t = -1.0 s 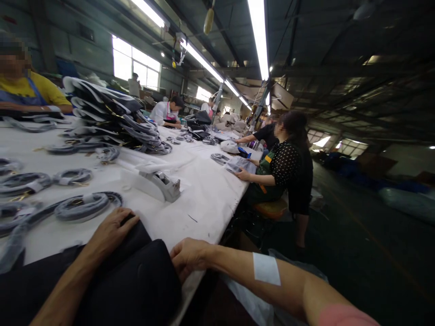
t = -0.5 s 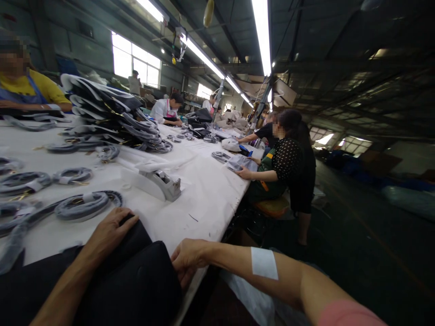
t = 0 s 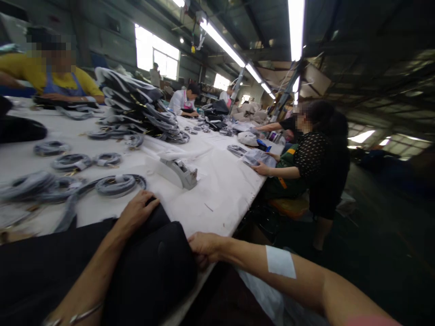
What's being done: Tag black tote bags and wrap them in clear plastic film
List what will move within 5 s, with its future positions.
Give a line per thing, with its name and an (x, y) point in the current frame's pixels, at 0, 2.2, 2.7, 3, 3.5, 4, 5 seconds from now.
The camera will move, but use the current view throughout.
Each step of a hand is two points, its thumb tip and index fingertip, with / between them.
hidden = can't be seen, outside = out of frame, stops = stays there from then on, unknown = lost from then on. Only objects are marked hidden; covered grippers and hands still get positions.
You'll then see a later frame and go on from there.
black tote bag: (116, 267) (171, 227) (169, 227) (174, 221) (151, 254) (136, 271) (185, 242)
right hand: (183, 260)/(193, 251) (182, 245)/(184, 238) (184, 253)/(189, 238) (192, 222)/(198, 208) (199, 218)/(200, 210) (140, 283)/(132, 257) (174, 219)/(177, 222)

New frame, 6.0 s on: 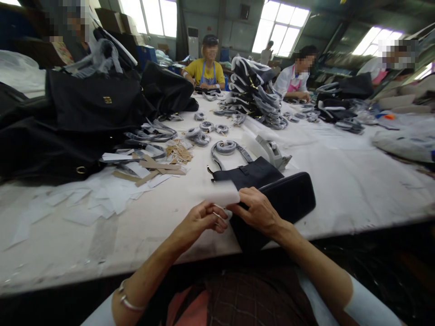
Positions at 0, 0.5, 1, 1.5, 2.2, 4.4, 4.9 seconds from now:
black tote bag: (265, 199) (263, 204) (262, 201) (267, 197) (269, 198) (255, 203) (253, 200)
white protective paper strip: (211, 194) (187, 179) (187, 180) (213, 179) (219, 177) (207, 183) (203, 186)
left hand: (223, 218)/(224, 210) (204, 189)/(199, 189) (205, 188)/(203, 189) (225, 202)/(224, 206) (225, 189)/(222, 198) (226, 208)/(226, 225) (226, 205)/(224, 221)
right hand: (229, 206)/(230, 205) (226, 187)/(215, 189) (225, 181)/(219, 186) (228, 178)/(221, 181) (228, 177)/(221, 179) (225, 176)/(222, 167) (203, 164)/(213, 170)

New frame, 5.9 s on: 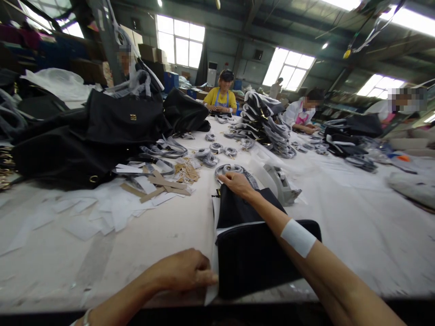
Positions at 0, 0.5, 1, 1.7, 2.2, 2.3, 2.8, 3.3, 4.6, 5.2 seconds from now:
white protective paper strip: (214, 240) (213, 258) (213, 258) (214, 249) (214, 253) (213, 251) (215, 250) (214, 247) hidden hidden
left hand: (212, 272)/(201, 283) (221, 189)/(225, 186) (221, 192)/(222, 189) (219, 203)/(219, 208) (221, 200)/(222, 200) (221, 198)/(223, 199) (219, 193)/(221, 194) (204, 235)/(215, 233) (222, 234)/(222, 236) (228, 229)/(226, 220)
right hand: (221, 176)/(227, 184) (250, 219)/(246, 222) (221, 200)/(232, 207) (227, 200)/(230, 205) (226, 200)/(228, 205) (226, 200)/(228, 204) (224, 199)/(228, 204) (243, 231)/(240, 220) (229, 222)/(238, 222) (219, 207)/(213, 208)

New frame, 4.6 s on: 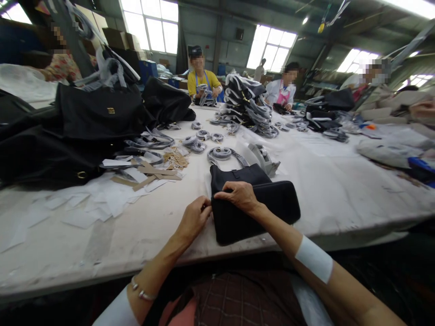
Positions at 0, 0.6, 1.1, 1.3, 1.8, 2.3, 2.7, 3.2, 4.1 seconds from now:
black tote bag: (251, 204) (246, 206) (245, 205) (244, 207) (243, 208) (238, 210) (243, 208) (236, 206) (238, 209)
left hand: (211, 205)/(212, 207) (216, 200)/(214, 193) (202, 175)/(201, 180) (211, 173)/(204, 177) (206, 168)/(203, 178) (205, 172)/(200, 173) (205, 184)/(209, 184) (209, 189)/(203, 195) (207, 190)/(199, 191)
right hand: (216, 194)/(224, 194) (204, 182)/(200, 184) (208, 181)/(206, 182) (244, 172)/(240, 174) (262, 179)/(264, 182) (262, 189)/(267, 188) (300, 200)/(280, 196) (273, 189)/(272, 197) (293, 210)/(286, 214)

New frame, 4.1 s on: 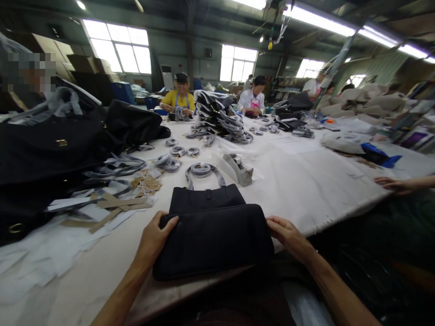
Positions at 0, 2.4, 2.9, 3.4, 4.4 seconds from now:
black tote bag: (212, 231) hidden hidden (217, 213) (213, 242)

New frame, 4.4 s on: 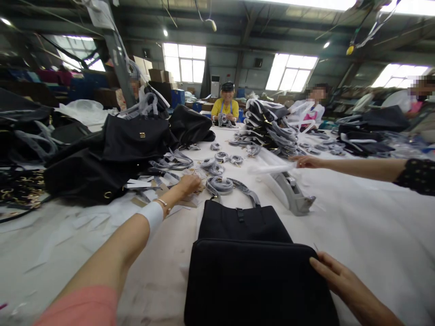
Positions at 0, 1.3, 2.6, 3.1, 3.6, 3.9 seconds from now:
black tote bag: (251, 267) (238, 266) stops
small hang tag with string: hidden (279, 197) (271, 240) (275, 217) (275, 204) hidden
left hand: (196, 184)/(197, 185) (294, 180)/(279, 180) (302, 206)/(291, 193) (293, 206)/(287, 212) (279, 188)/(283, 198) (270, 203)/(260, 203)
right hand: (308, 255)/(304, 257) (275, 206)/(270, 204) (295, 218)/(280, 203) (296, 191)/(294, 199) (307, 171)/(304, 176) (280, 182)/(281, 181)

